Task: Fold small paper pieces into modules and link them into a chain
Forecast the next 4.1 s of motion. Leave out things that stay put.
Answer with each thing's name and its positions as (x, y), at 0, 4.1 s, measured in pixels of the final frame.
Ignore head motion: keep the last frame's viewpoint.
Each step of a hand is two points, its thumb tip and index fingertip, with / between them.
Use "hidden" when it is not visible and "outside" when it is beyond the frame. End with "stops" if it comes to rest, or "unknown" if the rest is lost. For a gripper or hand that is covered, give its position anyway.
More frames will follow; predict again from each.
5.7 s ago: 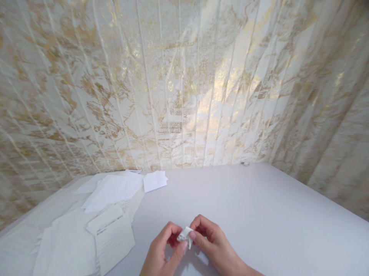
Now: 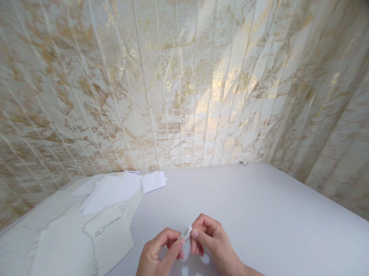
small folded white paper module: (186, 234) (182, 242)
right hand: (192, 227)/(193, 235) (184, 260)/(181, 240)

